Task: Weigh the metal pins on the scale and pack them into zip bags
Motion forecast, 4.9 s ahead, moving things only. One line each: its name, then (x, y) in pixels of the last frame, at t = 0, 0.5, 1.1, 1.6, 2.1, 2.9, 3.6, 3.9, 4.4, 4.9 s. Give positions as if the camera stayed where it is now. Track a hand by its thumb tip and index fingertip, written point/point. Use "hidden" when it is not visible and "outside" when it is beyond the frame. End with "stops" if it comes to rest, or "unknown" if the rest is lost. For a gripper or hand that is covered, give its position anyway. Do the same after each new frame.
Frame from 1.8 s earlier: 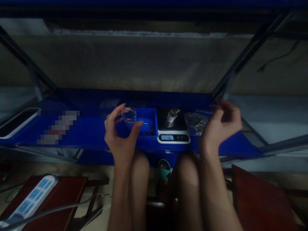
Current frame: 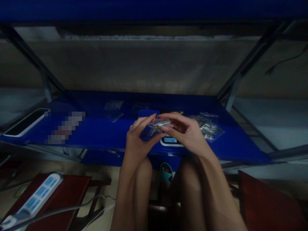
clear zip bag: (150, 130) (147, 129) (130, 128) (152, 129) (156, 132) (157, 130) (155, 130) (157, 127) (215, 115) (203, 124)
small clear plastic cup: (163, 124) (163, 119) (174, 119) hidden hidden hidden (177, 118) stops
batch of metal pins: (160, 126) (150, 128) (130, 135) (153, 134) (156, 138) (156, 136) (155, 135) (156, 133) (203, 127) (202, 129)
left hand: (166, 133)/(159, 115) (162, 128)/(158, 116) (122, 113)/(132, 117) (148, 118)/(153, 121) (152, 118)/(152, 125) (148, 118)/(148, 124) (151, 118)/(148, 124) (146, 117)/(149, 122) (129, 117)/(135, 121) (128, 118)/(135, 123)
right hand: (161, 129)/(159, 117) (167, 119)/(165, 111) (175, 120)/(176, 118) (158, 122)/(159, 127) (159, 121)/(161, 126) (156, 119)/(158, 123) (156, 121)/(155, 125) (162, 117)/(159, 122) (230, 108)/(222, 108) (197, 127)/(210, 116)

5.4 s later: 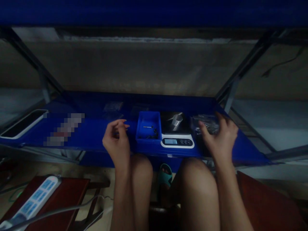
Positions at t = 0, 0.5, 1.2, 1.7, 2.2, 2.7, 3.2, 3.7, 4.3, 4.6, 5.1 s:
small blue plastic bin: (149, 127) (149, 127) (142, 120) (142, 119) (147, 125) (148, 127) stops
pinch of metal pins: hidden hidden (141, 130) (142, 126) (144, 123) (178, 107) (178, 114) (180, 111) (178, 117) hidden hidden
left hand: (121, 121)/(124, 122) (131, 123)/(130, 132) (134, 127)/(131, 131) (136, 127)/(133, 131) (138, 129)/(134, 133) (137, 125)/(135, 131) (136, 124)/(135, 131) (136, 125)/(135, 131) stops
right hand: (201, 122)/(213, 112) (149, 131)/(144, 125) (143, 127)/(140, 128) (143, 129)/(141, 128) (145, 127)/(141, 125) (174, 111)/(172, 108) (179, 117)/(176, 113) (180, 114)/(177, 111) (183, 112)/(178, 111) (169, 112)/(169, 110) (168, 111)/(165, 113)

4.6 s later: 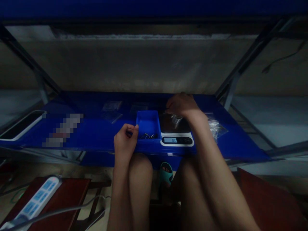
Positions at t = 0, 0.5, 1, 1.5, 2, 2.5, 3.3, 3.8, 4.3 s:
small blue plastic bin: (148, 126) (148, 126) (148, 126) (148, 126) (148, 126) (145, 119) (145, 120) (147, 127) (147, 127)
pinch of metal pins: hidden hidden hidden hidden hidden (142, 129) (141, 121) (158, 109) (179, 113)
right hand: (168, 111)/(168, 108) (167, 109)/(164, 111) (169, 112)/(167, 113) (170, 109)/(166, 102) (184, 111)/(180, 109) (145, 129)/(141, 127) (147, 126)/(144, 125) (162, 115)/(159, 111) (183, 116)/(180, 113)

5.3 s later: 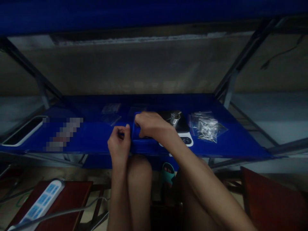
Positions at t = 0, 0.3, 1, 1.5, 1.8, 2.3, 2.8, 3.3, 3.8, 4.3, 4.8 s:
pinch of metal pins: hidden hidden (146, 125) (181, 113) (180, 109) (176, 117) hidden hidden hidden hidden hidden
metal pin: hidden hidden hidden hidden hidden hidden hidden hidden (144, 129) (155, 115) (179, 115)
left hand: (129, 125)/(127, 131) (135, 128)/(131, 137) (137, 128)/(133, 139) (137, 128)/(133, 139) (137, 128)/(132, 139) (137, 128)/(132, 139) (137, 128)/(133, 139) stops
right hand: (143, 132)/(138, 126) (147, 136)/(143, 130) (147, 126)/(144, 124) (182, 113)/(182, 109) (180, 109)/(179, 106) (179, 115)/(175, 114) (154, 123)/(149, 122) (148, 136)/(145, 135) (149, 130)/(146, 130) (158, 116)/(152, 112) (181, 113)/(179, 112)

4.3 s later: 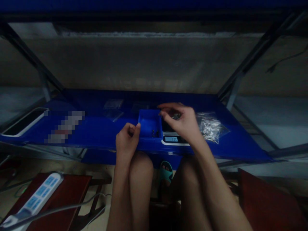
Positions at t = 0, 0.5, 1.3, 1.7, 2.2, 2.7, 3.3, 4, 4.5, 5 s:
clear zip bag: (114, 114) (114, 114) (114, 114) (114, 114) (116, 117) (137, 114) (171, 121) (173, 124) (169, 123) (145, 122)
metal pin: (160, 113) (182, 114) hidden hidden hidden hidden hidden hidden hidden hidden
left hand: (139, 124)/(135, 133) (139, 124)/(135, 133) (135, 123)/(133, 131) (123, 120)/(111, 111) (117, 119)/(117, 119) (120, 113)/(122, 116) (160, 128)/(159, 133) (163, 131)/(159, 136) (161, 130)/(156, 136) (148, 125)/(146, 131)
right hand: (162, 114)/(157, 109) (185, 112)/(183, 111) (164, 113)/(161, 115) (209, 101)/(200, 104) (212, 102)/(202, 105) (155, 115)/(152, 110) (177, 113)/(176, 123) (182, 115)/(184, 125) (175, 116)/(180, 117) (154, 132)/(149, 124)

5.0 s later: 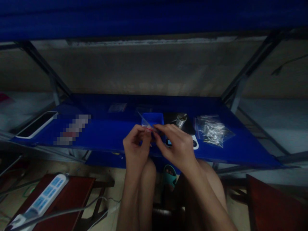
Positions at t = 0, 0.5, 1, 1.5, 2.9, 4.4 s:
clear zip bag: (148, 125) (153, 131) (159, 126) (160, 134) (151, 133) (151, 135)
left hand: (150, 128)/(149, 134) (155, 135)/(153, 143) (166, 139)/(164, 121) (168, 143)/(164, 126) (162, 135)/(151, 121) (148, 127)/(149, 121)
right hand: (156, 135)/(151, 127) (161, 131)/(157, 128) (164, 130)/(166, 134) (163, 134)/(162, 131) (178, 122)/(183, 117) (180, 118)/(182, 105)

